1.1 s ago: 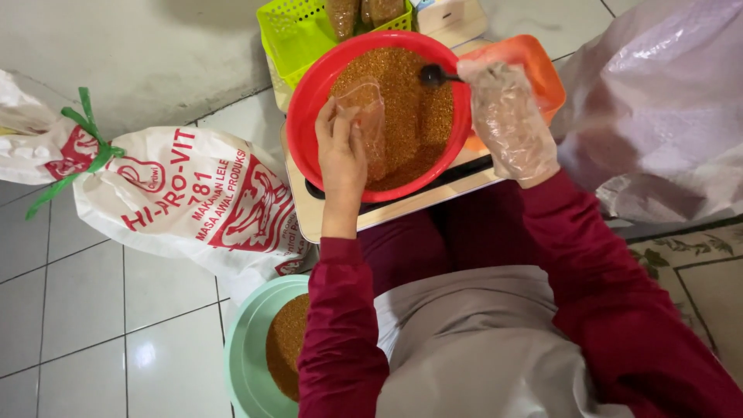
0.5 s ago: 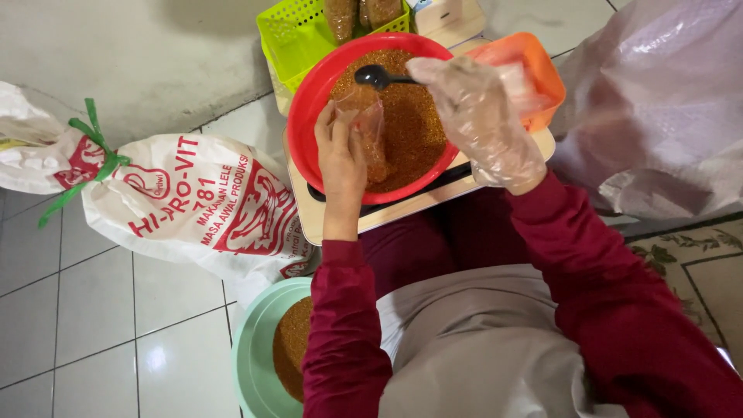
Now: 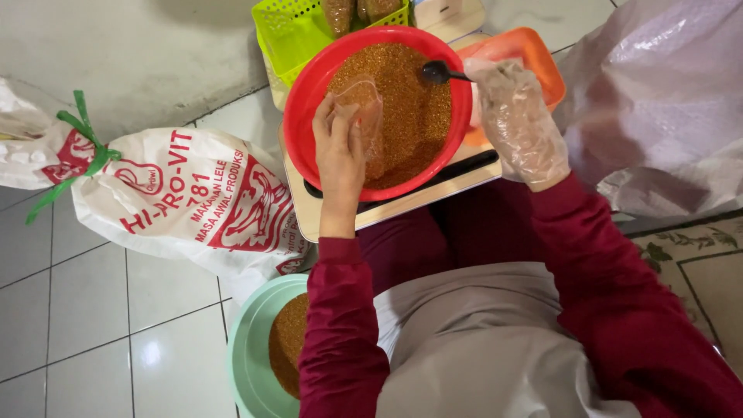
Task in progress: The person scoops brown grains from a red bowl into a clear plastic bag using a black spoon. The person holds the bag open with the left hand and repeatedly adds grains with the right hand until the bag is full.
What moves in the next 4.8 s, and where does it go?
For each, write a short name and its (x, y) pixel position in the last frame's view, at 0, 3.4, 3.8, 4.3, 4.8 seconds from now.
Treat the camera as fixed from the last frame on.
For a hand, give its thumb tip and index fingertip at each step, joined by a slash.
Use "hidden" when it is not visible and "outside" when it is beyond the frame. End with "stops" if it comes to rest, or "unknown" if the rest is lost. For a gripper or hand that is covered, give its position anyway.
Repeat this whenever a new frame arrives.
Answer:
black plastic spoon: (449, 74) (389, 71) (442, 74) (391, 75) (438, 75)
right hand: (510, 87)/(508, 87) (484, 65)/(433, 55) (488, 73)/(464, 77) (468, 72)/(459, 61) (467, 79)/(456, 70)

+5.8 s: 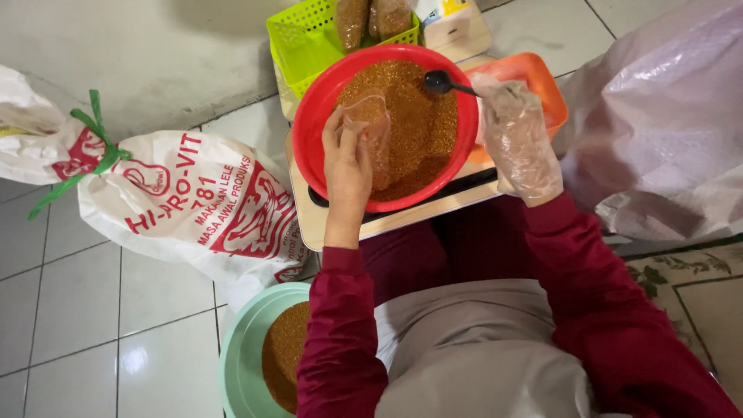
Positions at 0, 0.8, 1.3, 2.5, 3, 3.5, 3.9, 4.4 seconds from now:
black plastic spoon: (453, 85) (430, 80) (458, 87) (410, 86) (464, 92) (454, 91) (414, 87) (458, 88)
right hand: (505, 102)/(492, 99) (480, 90)/(466, 80) (492, 85)/(494, 86) (451, 89)/(442, 81) (497, 85)/(494, 88) (500, 99)/(492, 93) (442, 96)/(440, 81) (512, 91)/(501, 82)

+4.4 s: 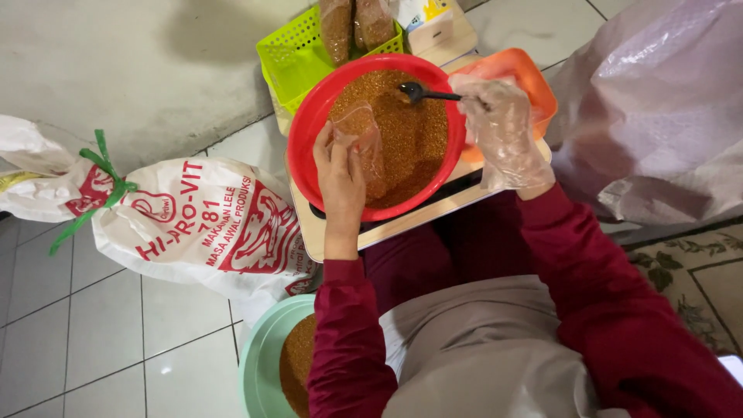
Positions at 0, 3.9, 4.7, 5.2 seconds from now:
right hand: (478, 93)/(469, 84) (456, 103)/(444, 92) (498, 94)/(488, 95) (454, 101)/(451, 92)

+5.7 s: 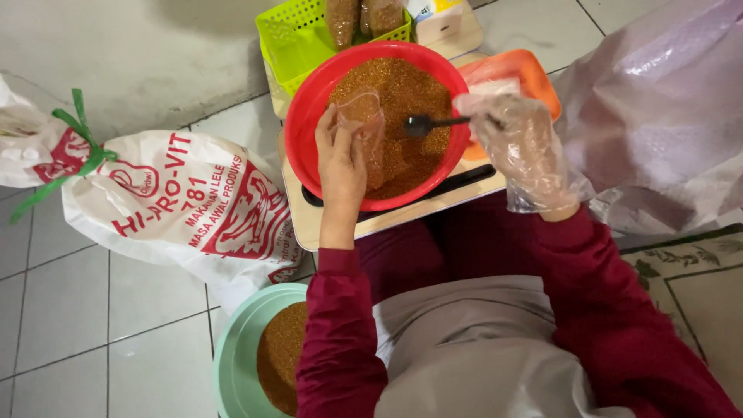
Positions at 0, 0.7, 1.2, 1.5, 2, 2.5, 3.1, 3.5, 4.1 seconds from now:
black plastic spoon: (435, 123) (436, 156) (443, 113) (449, 92) (433, 133) (425, 145) (435, 105) (440, 123) (430, 130)
right hand: (470, 118)/(460, 109) (446, 133)/(441, 123) (455, 83)/(466, 83) (496, 79)/(493, 87) (461, 130)/(459, 128) (454, 142)/(448, 135) (461, 104)/(456, 95) (465, 113)/(461, 106) (459, 125)/(476, 128)

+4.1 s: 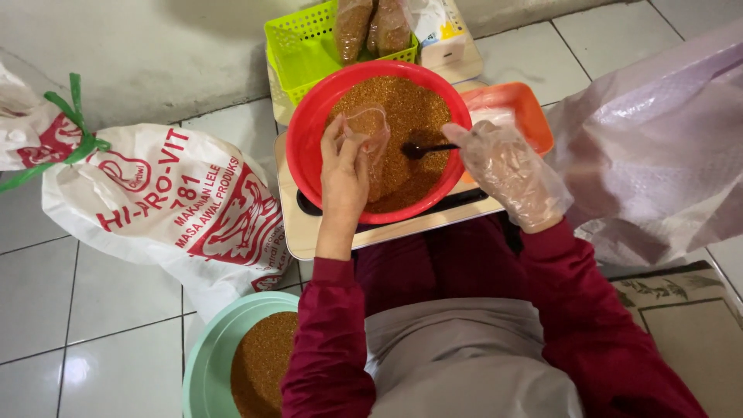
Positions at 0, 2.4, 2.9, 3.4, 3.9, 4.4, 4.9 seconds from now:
black plastic spoon: (431, 149) (454, 105) (407, 110) (448, 113) (408, 111) (454, 113) (440, 95)
right hand: (459, 147)/(474, 151) (509, 124)/(482, 132) (454, 120)/(442, 107) (487, 122)/(473, 125) (463, 121)/(452, 104) (505, 131)/(486, 121) (514, 127)/(533, 90)

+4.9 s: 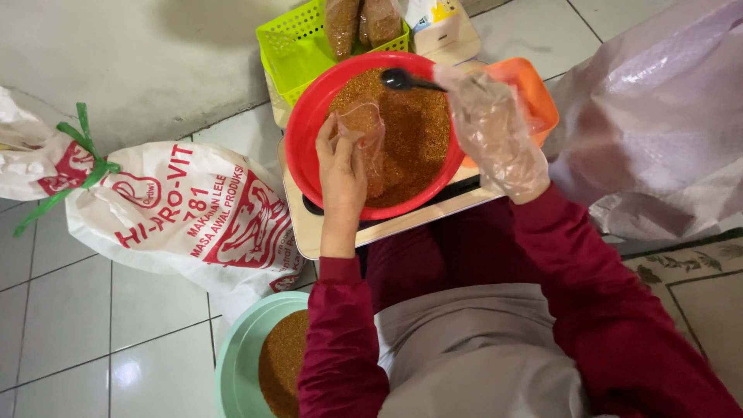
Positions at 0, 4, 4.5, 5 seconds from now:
black plastic spoon: (414, 82) (436, 96) (447, 96) (419, 83)
right hand: (495, 107)/(509, 67) (482, 102)/(477, 92) (493, 97)/(473, 91) (484, 88)/(475, 93)

